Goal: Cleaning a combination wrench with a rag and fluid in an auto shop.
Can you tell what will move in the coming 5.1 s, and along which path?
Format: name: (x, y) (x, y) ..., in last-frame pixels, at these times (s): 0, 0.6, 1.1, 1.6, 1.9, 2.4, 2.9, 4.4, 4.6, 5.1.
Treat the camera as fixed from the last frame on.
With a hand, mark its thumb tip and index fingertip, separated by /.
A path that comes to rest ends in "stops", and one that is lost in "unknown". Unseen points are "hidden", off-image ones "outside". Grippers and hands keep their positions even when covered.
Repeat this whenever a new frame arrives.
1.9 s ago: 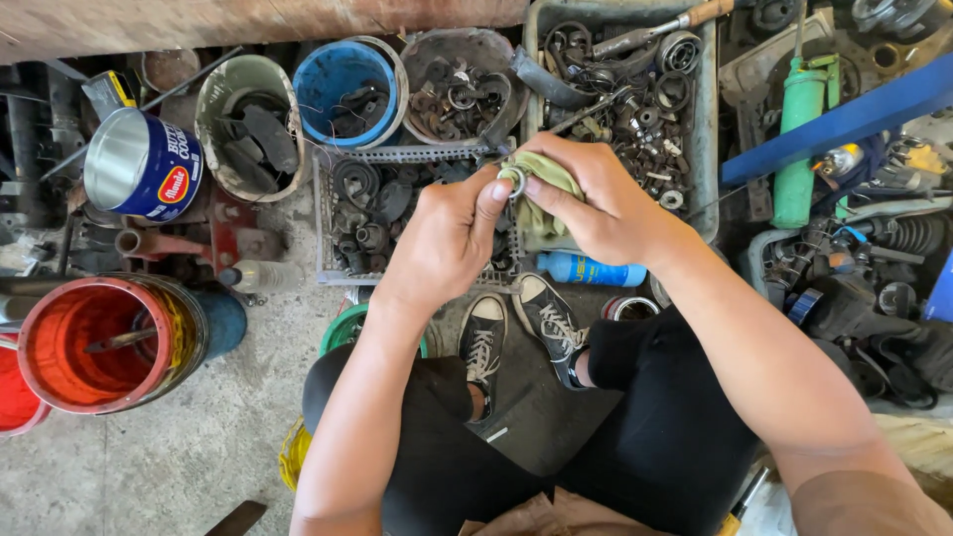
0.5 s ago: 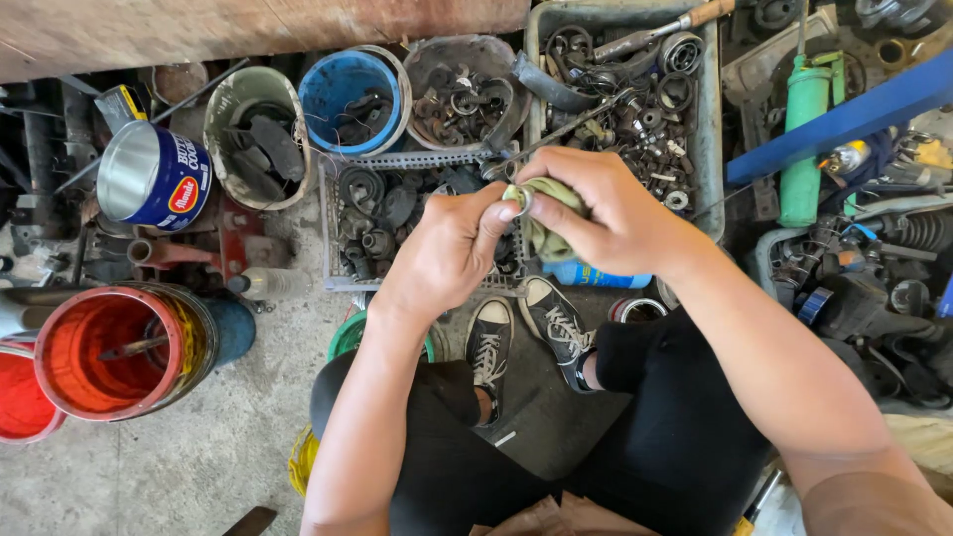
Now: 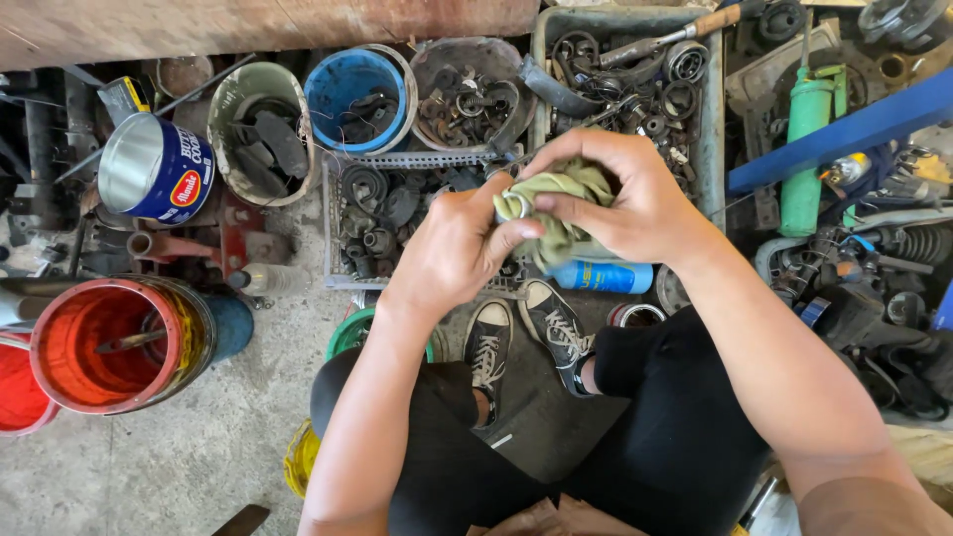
silver combination wrench: (506, 210) (481, 181) (496, 216) (483, 176) (483, 188) (489, 182) (494, 176) (498, 173) (501, 176) (522, 183)
light green rag: (561, 208) (518, 192) (556, 245) (578, 171) (574, 150) (527, 186) (610, 119) (573, 129) (563, 142) (567, 163)
left hand: (541, 224)/(513, 199) (504, 180)/(504, 203) (504, 223)/(499, 204) (483, 182)/(481, 168) (498, 186)/(498, 165) (492, 208)/(489, 195) (504, 183)/(486, 186) (484, 166)/(510, 202) (497, 168)/(514, 198) (516, 183)/(529, 214)
right hand: (538, 202)/(524, 179) (519, 215)/(497, 162) (539, 201)/(520, 225) (584, 138)/(550, 143) (576, 126)/(556, 113) (515, 201)/(505, 161) (610, 85)/(601, 73) (555, 134)/(548, 90) (557, 122)/(547, 84) (552, 137)/(555, 135)

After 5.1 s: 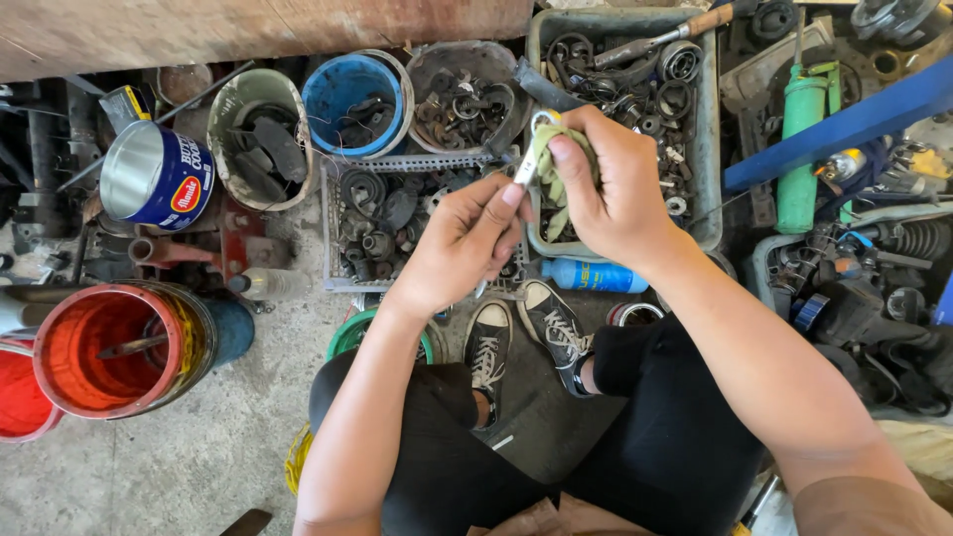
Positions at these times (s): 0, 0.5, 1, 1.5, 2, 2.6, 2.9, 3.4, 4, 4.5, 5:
silver combination wrench: (518, 188) (513, 205) (502, 198) (516, 209) (543, 236) (462, 182) (464, 188) (342, 140) (491, 162) (437, 168) (464, 141)
light green rag: (563, 168) (552, 193) (589, 173) (555, 202) (558, 221) (541, 225) (540, 219) (549, 209) (518, 174) (531, 211) (522, 177)
left hand: (512, 188)/(525, 219) (504, 193)/(522, 231) (494, 186)/(515, 225) (500, 187)/(528, 229) (490, 178)/(484, 130) (387, 132)/(403, 127) (374, 132)/(392, 138) (349, 126)/(391, 139) (486, 178)/(506, 183) (400, 143)/(431, 143) (397, 141)/(421, 138)
right hand: (547, 143)/(550, 140) (523, 182)/(519, 187) (567, 164)/(562, 166) (531, 196)/(518, 187) (530, 181)/(511, 203) (500, 220)/(516, 236) (505, 226)/(481, 221) (525, 213)/(511, 218) (514, 190)/(506, 146) (517, 226)/(517, 201) (529, 189)/(511, 170)

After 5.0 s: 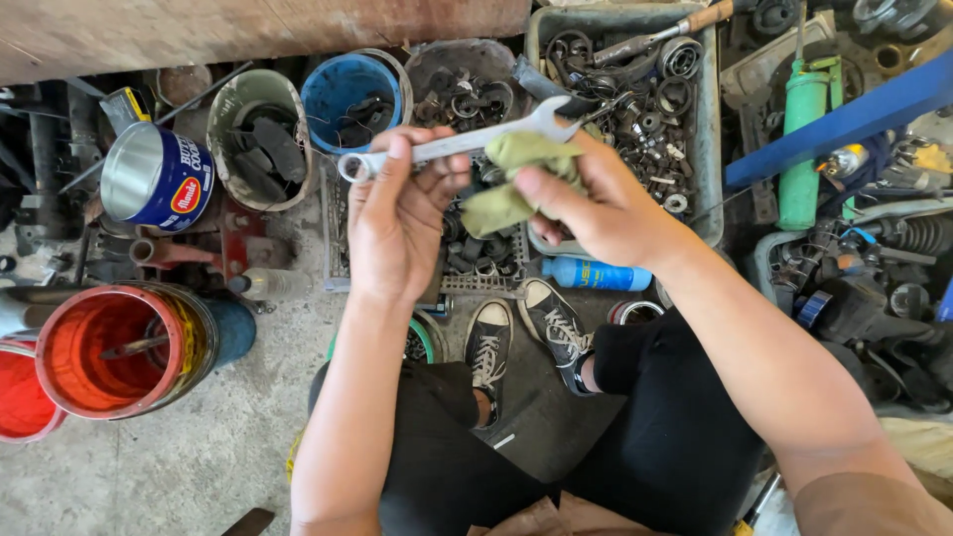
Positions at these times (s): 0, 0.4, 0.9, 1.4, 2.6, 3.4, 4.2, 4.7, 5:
silver combination wrench: (459, 143) (526, 154) (522, 162) (532, 176) (525, 183) (538, 183) (500, 150) (537, 183) (528, 192)
light green rag: (517, 179) (571, 130) (566, 144) (578, 163) (576, 169) (605, 165) (617, 131) (594, 170) (592, 182)
left hand: (392, 144)/(415, 141) (503, 188)/(519, 165) (514, 192)/(528, 163) (523, 202)/(537, 175) (513, 199)/(536, 202) (532, 206)/(542, 225) (474, 170)/(488, 204) (521, 193)/(509, 219) (515, 194)/(504, 216)
right hand: (523, 190)/(505, 172) (577, 113)/(561, 109) (551, 134)/(541, 121) (553, 143)/(550, 149) (545, 157)/(514, 161) (589, 130)/(547, 146) (604, 111)/(582, 136) (575, 125)/(568, 172) (550, 157)/(564, 198)

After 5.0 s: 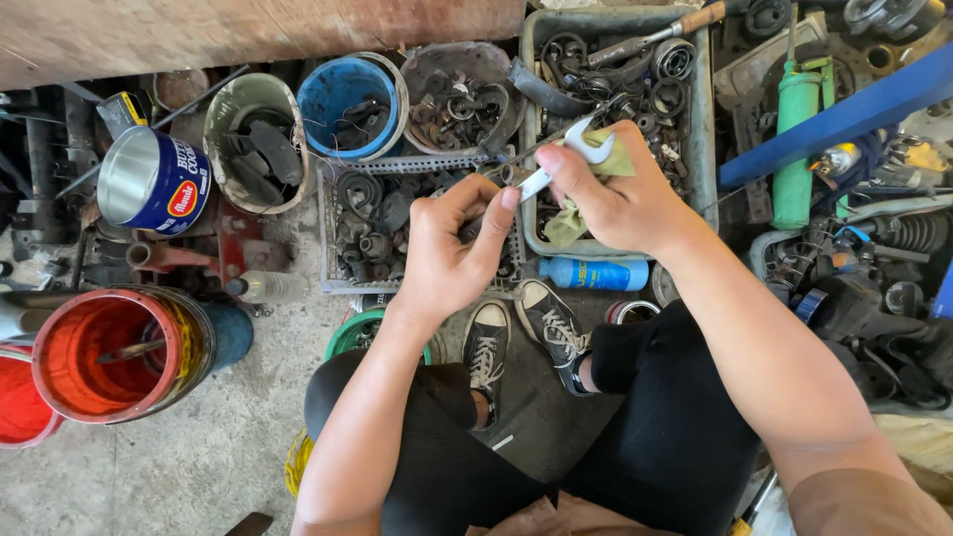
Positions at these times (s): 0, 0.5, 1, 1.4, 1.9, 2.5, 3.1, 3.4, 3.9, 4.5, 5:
silver combination wrench: (524, 191) (515, 186) (518, 194) (516, 196) (487, 220) (471, 205) (474, 235) (461, 196) hidden hidden (475, 209)
light green rag: (588, 180) (615, 112) (583, 149) (567, 153) (527, 193) (521, 181) (556, 258) (551, 155) (534, 145) (511, 180) (499, 192)
left hand: (511, 192)/(501, 215) (516, 191)/(505, 221) (512, 197)/(504, 229) (512, 199)/(516, 253) (461, 178)/(509, 239) (455, 179)/(485, 220) (480, 221)/(478, 225) (458, 192)/(477, 207) (515, 189)/(504, 188) (508, 209)/(517, 207) (452, 188)/(485, 227)
right hand: (546, 155)/(561, 196) (643, 118)/(594, 100) (600, 120)/(591, 112) (579, 128)/(563, 115) (512, 206)/(504, 182) (495, 212)/(501, 162) (530, 226)/(517, 251) (556, 138)/(538, 129) (552, 142)/(526, 102) (530, 181)/(516, 164) (502, 209)/(503, 188)

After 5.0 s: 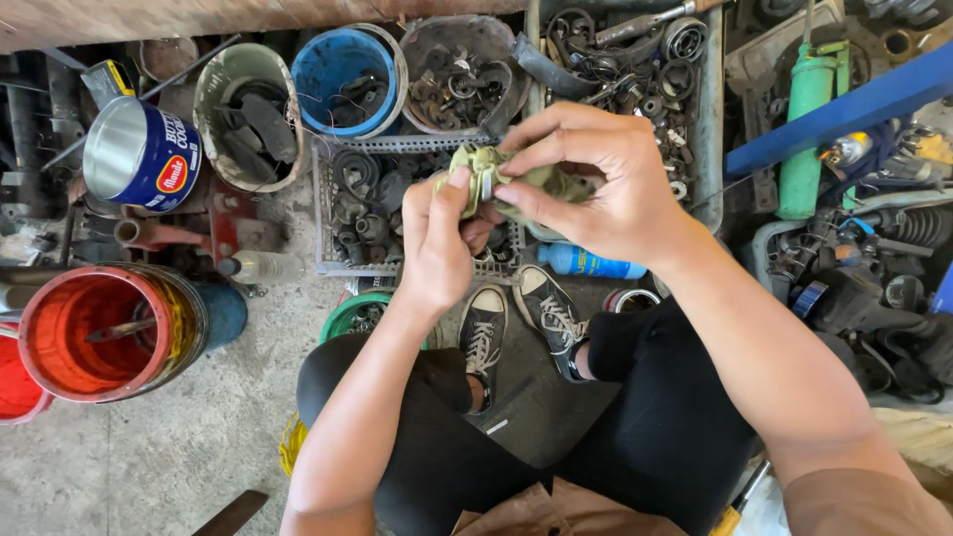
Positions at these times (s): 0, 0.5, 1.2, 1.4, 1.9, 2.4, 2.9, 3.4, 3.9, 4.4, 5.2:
silver combination wrench: (479, 194) (442, 229) (470, 206) (478, 200) (429, 158) (450, 167) (470, 175) (450, 183) (468, 173) (566, 144) (591, 151)
light green rag: (506, 177) (533, 220) (501, 191) (505, 191) (516, 160) (519, 142) (534, 128) (520, 147) (528, 138) (618, 97) (588, 145)
left hand: (456, 171)/(490, 213) (492, 209)/(493, 202) (466, 178)/(480, 200) (465, 182)/(476, 202) (435, 155)/(448, 175) (488, 164)/(487, 153) (497, 167)/(497, 138) (489, 163)/(489, 133) (501, 165)/(500, 137) (525, 184)/(526, 181) (539, 208)/(527, 263)
right hand: (509, 195)/(511, 173) (550, 213)/(534, 190) (519, 203)/(499, 170) (521, 204)/(499, 170) (532, 171)/(509, 137) (524, 152)/(510, 122) (552, 136)/(548, 103) (514, 150)/(510, 127) (534, 136)/(516, 117) (632, 76)/(605, 86) (607, 89)/(569, 132)

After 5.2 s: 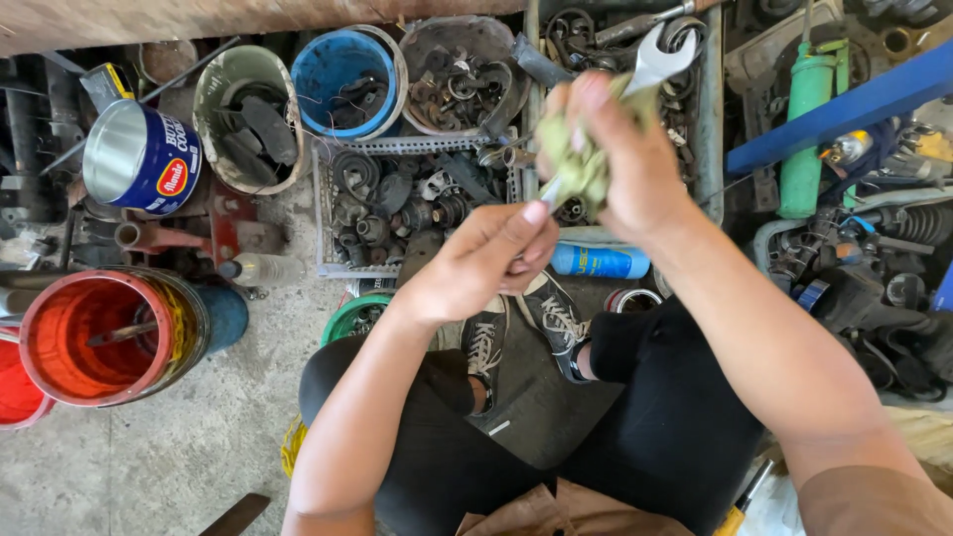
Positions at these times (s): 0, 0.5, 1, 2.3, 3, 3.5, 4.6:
silver combination wrench: (590, 150) (602, 165) (600, 148) (435, 197) (389, 202) (388, 200) (402, 198)
light green rag: (587, 144) (624, 138) (567, 173) (561, 161) (542, 177) (516, 221) (512, 194)
left hand: (538, 208)/(526, 263) (534, 205)/(522, 259) (546, 220)/(553, 216) (276, 127)/(338, 200) (244, 140)/(298, 198) (245, 144)/(299, 198) (259, 150)/(313, 202)
right hand: (605, 88)/(568, 132) (684, 42)/(638, 122) (528, 149)/(541, 187) (505, 254)/(546, 215) (514, 196)/(504, 183) (506, 238)/(478, 218) (497, 218)/(488, 178)

